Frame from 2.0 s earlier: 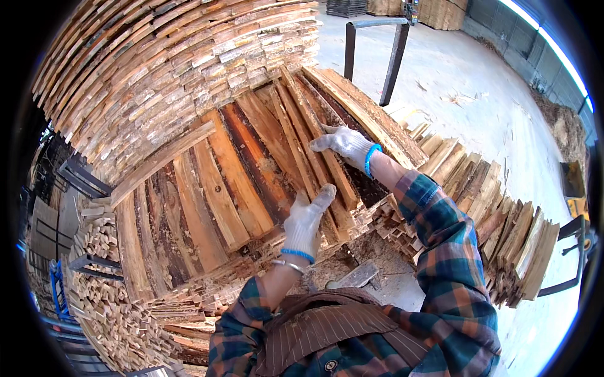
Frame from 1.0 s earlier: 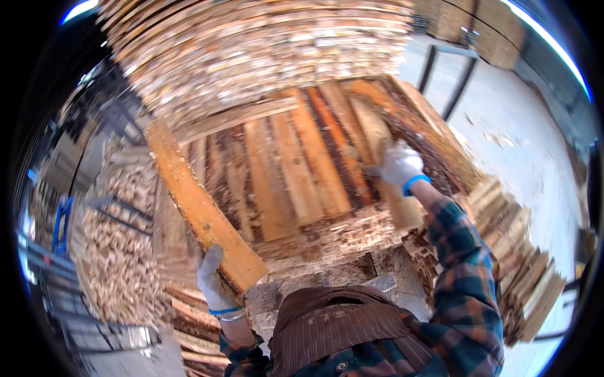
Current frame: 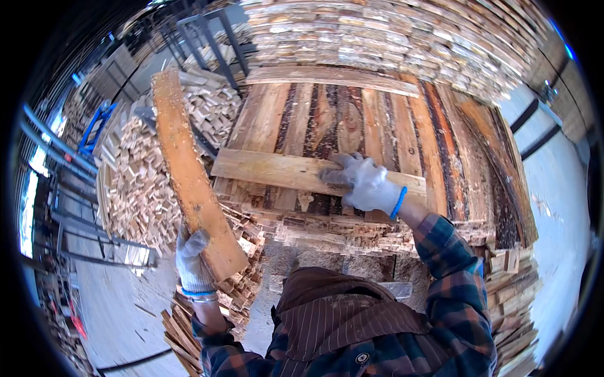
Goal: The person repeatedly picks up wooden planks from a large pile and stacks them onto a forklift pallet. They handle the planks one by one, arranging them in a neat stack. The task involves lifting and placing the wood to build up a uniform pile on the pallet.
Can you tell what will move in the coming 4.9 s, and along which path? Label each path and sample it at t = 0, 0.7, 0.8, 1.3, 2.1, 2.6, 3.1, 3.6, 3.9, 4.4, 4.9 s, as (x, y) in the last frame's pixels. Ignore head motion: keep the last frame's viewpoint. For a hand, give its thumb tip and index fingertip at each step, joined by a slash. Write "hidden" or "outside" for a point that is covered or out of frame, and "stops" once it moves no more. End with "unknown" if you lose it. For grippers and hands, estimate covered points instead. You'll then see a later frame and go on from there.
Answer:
orange wooden plank: (189, 177) (332, 99) (311, 111) (286, 116) (252, 129) (249, 120) (233, 107) (247, 109) stops
dark bark-edged plank: (498, 165) (496, 166) (488, 155) (464, 137) (282, 133) (273, 130) (276, 117) (276, 111) stops
bunch of three planks: hidden hidden hidden hidden hidden hidden (507, 185) (507, 187) (507, 189) (484, 175) (356, 134)
left hand: (201, 237)/(201, 213) (348, 132)/(334, 97) (342, 127)/(331, 88) (299, 133)/(260, 114) (241, 119)/(240, 117) (241, 113)/(238, 111) (221, 113)/(217, 112) (498, 173)/(488, 173) (513, 181)/(487, 165) (482, 167)/(477, 166) (315, 131)/(304, 121)
right hand: (349, 196)/(324, 175) (503, 198)/(513, 172) (500, 195)/(508, 170) (472, 159)/(474, 135) (279, 123)/(300, 104) (277, 121)/(295, 104) (303, 120)/(310, 107) (517, 234)/(531, 228) (513, 231)/(521, 217) (493, 166)/(496, 161) (396, 139)/(406, 119)

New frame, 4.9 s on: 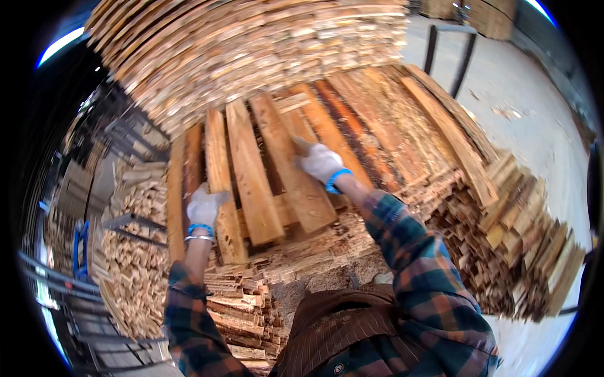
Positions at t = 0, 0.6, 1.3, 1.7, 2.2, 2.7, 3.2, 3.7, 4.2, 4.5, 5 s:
bunch of three planks: (255, 174) (249, 183) (240, 184) (238, 175) stops
orange plank with dark edge: (451, 137) (451, 137) (451, 137) (449, 129) (458, 110) (445, 105) (412, 164) (407, 136) (372, 89) (368, 88) (374, 83)
bark-edged wooden plank: (455, 111) (455, 111) (455, 111) (455, 111) (450, 112) (443, 113) (417, 175) (406, 168) stops
left hand: (225, 189)/(216, 184) (224, 193)/(216, 181) (201, 200)/(195, 189) (197, 191)/(191, 184) (329, 172)/(305, 156) (314, 177)/(299, 161) (311, 178)/(296, 162) (308, 181)/(295, 165) (307, 187)/(296, 169) (299, 187)/(291, 169) (310, 176)/(300, 162)
right hand: (293, 157)/(299, 132) (280, 168)/(283, 149) (270, 175)/(275, 168) (439, 144)/(451, 122) (456, 120)/(462, 108) (455, 128)/(449, 100) (446, 159)/(411, 138) (439, 143)/(406, 120) (384, 92)/(361, 84) (372, 90)/(366, 87) (411, 189)/(390, 169)

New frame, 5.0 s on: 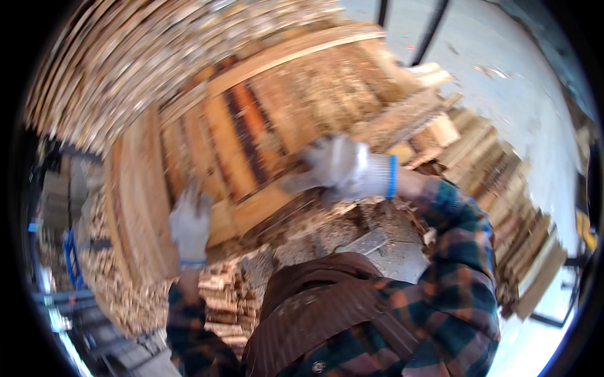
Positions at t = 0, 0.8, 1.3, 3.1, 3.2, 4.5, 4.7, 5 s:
bark-edged wooden plank: (316, 170) (282, 180) hidden hidden hidden hidden hidden hidden
large bundle of planks: hidden (183, 282) (183, 282) (182, 267) (182, 267) (181, 274) (182, 272) (180, 280)
left hand: (204, 199)/(194, 183) (206, 194)/(193, 181) (227, 322)/(228, 319) (193, 279)/(203, 279) (193, 278)/(201, 278) (183, 293)/(192, 292) (185, 290)/(193, 288) (182, 296)/(188, 295)
right hand: (324, 204)/(289, 184) (330, 194)/(295, 170) (278, 280)/(278, 274) (206, 233)/(209, 235) (206, 233)/(208, 235) (206, 270)/(209, 264) (188, 265)/(191, 262) (184, 278)/(190, 273)

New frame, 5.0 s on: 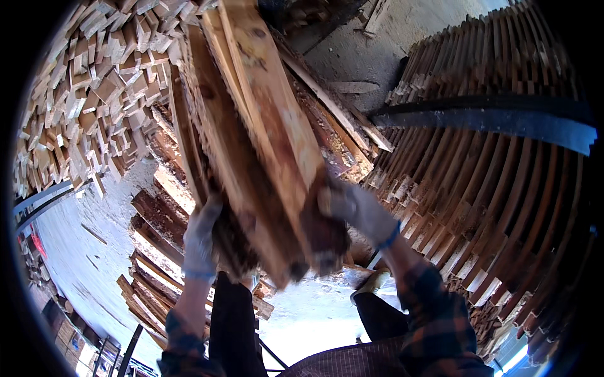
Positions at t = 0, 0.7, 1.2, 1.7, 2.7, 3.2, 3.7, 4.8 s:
large bundle of planks: (260, 151) (280, 199) (246, 250) hidden hidden hidden hidden hidden
bundle of rough planks: hidden hidden hidden hidden hidden hidden (251, 234) (272, 166)
left hand: (213, 198)/(224, 192) (214, 234)/(237, 227) (199, 298)/(221, 285) outside/(138, 343) unknown
right hand: (321, 189)/(314, 165) (332, 192)/(328, 169) (314, 253)/(300, 239) unknown

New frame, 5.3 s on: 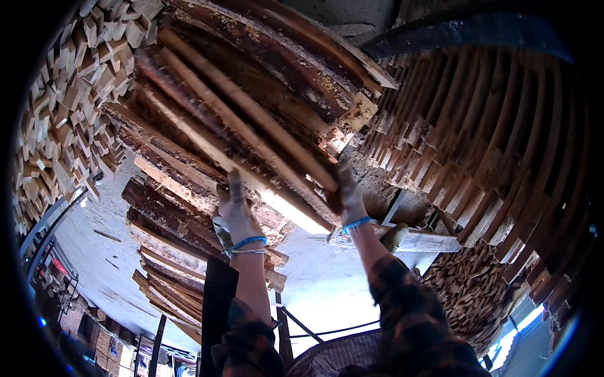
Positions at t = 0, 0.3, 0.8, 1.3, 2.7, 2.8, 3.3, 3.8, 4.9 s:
bundle of rough planks: (245, 141) (249, 133) (199, 170) (201, 162) (288, 219) (284, 233) (275, 305) hidden hidden
left hand: (233, 178)/(224, 178) (245, 166)/(229, 175) (205, 218)/(207, 207) (214, 205)/(212, 200) (269, 252)/(271, 243) (248, 244)/(256, 230) (231, 310)/(243, 282) unknown
right hand: (328, 171)/(323, 163) (332, 162)/(338, 148) (274, 206)/(279, 185) (276, 173)/(288, 170) (347, 197)/(329, 201) (350, 207)/(333, 208) (337, 284)/(324, 255) unknown

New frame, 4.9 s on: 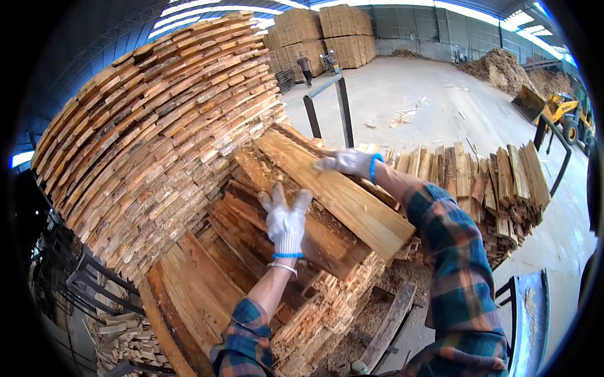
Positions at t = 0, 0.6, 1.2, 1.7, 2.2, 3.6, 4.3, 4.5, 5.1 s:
bundle of rough planks: (316, 198) (321, 201) (341, 178) (343, 162) (340, 177) (337, 171) (324, 164) stops
small bunch of narrow planks: hidden hidden hidden hidden hidden (252, 259) (257, 256) (224, 280) (208, 314)
left hand: (301, 193)/(270, 186) (278, 205)/(266, 193) (312, 165)/(293, 156) (330, 138)/(309, 128) (292, 177)/(272, 174) (243, 239)/(216, 257) (245, 241)/(232, 248) (212, 268)/(200, 270) (187, 305)/(182, 313)
right hand: (315, 166)/(316, 164) (326, 163)/(319, 171) (332, 148)/(327, 147) (345, 143)/(336, 149) (343, 145)/(335, 150) (349, 139)/(347, 144) (277, 241)/(266, 211) stops

